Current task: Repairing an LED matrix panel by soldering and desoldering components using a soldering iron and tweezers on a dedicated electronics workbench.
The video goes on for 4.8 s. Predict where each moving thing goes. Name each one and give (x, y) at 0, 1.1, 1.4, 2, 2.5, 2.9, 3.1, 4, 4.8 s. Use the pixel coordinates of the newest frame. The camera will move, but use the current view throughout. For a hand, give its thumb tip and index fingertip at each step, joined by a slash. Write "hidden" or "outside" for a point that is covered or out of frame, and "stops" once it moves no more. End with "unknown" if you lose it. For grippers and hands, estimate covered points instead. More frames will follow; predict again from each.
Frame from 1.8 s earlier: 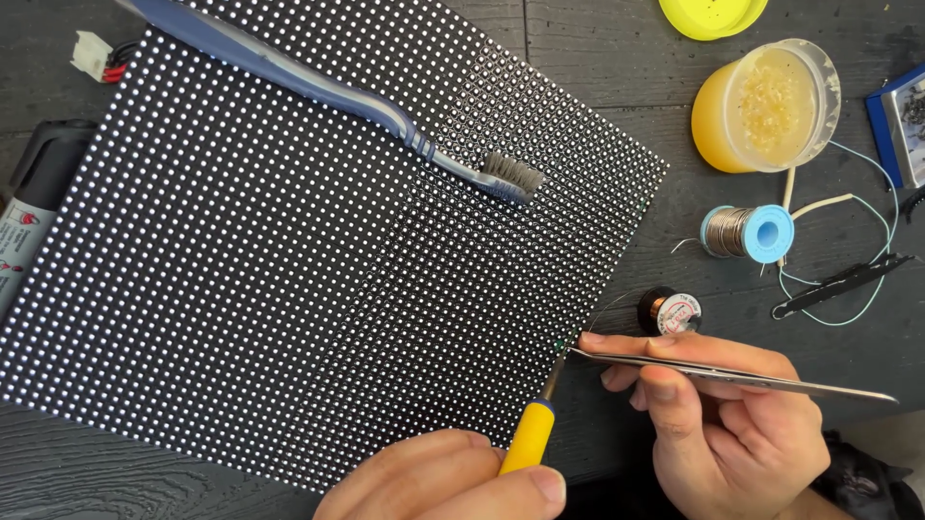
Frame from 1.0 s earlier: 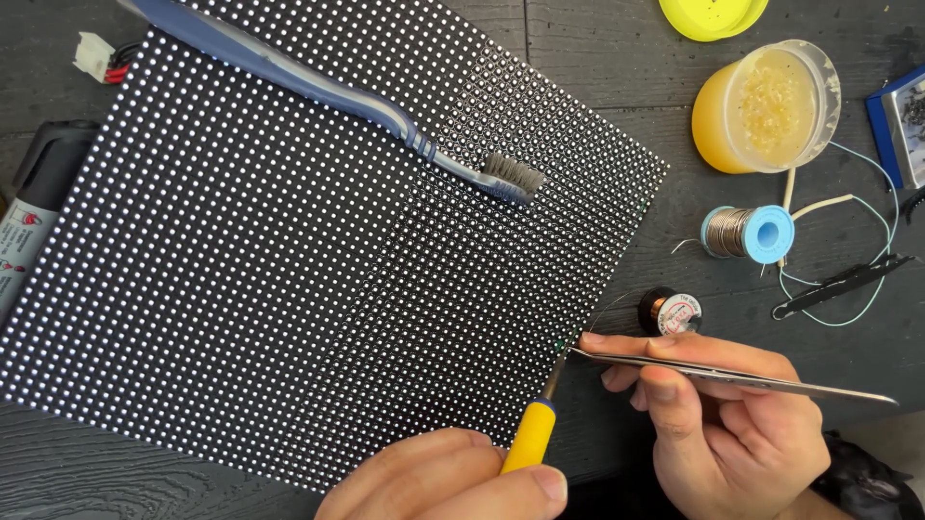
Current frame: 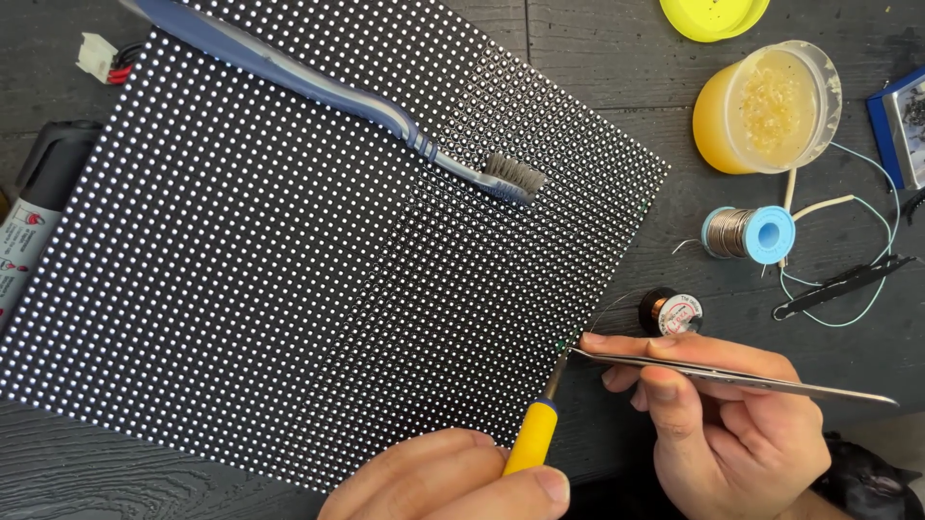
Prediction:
blue and yellow soldering iron: (532, 439) (523, 451) (522, 450) (520, 450) (505, 473) (504, 470) (482, 516) hidden outside
curved metal tweezers: (736, 377) (735, 375) (735, 374) (738, 374) (788, 418) (864, 492) (857, 508) outside outside
left hand: (531, 512)/(552, 475) (522, 516)/(549, 492) (518, 512)/(550, 492) (515, 519)/(548, 498) outside outside unknown
right hand: (668, 375)/(665, 347) (668, 372)/(663, 348) (670, 373)/(661, 347) (667, 371)/(658, 345) (711, 412)/(716, 379) outside/(777, 500) outside/(786, 513) outside outside

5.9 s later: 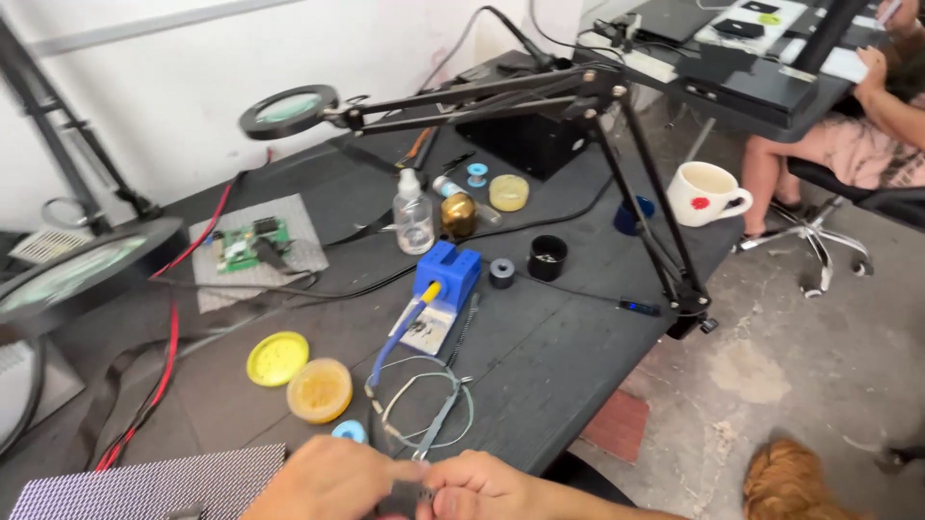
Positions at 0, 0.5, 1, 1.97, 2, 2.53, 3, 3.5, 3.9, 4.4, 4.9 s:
curved metal tweezers: (412, 494) outside outside outside outside outside outside outside outside outside outside
left hand: (398, 508)/(421, 467) outside outside outside outside outside outside outside outside outside outside
right hand: (437, 495)/outside outside outside outside stops

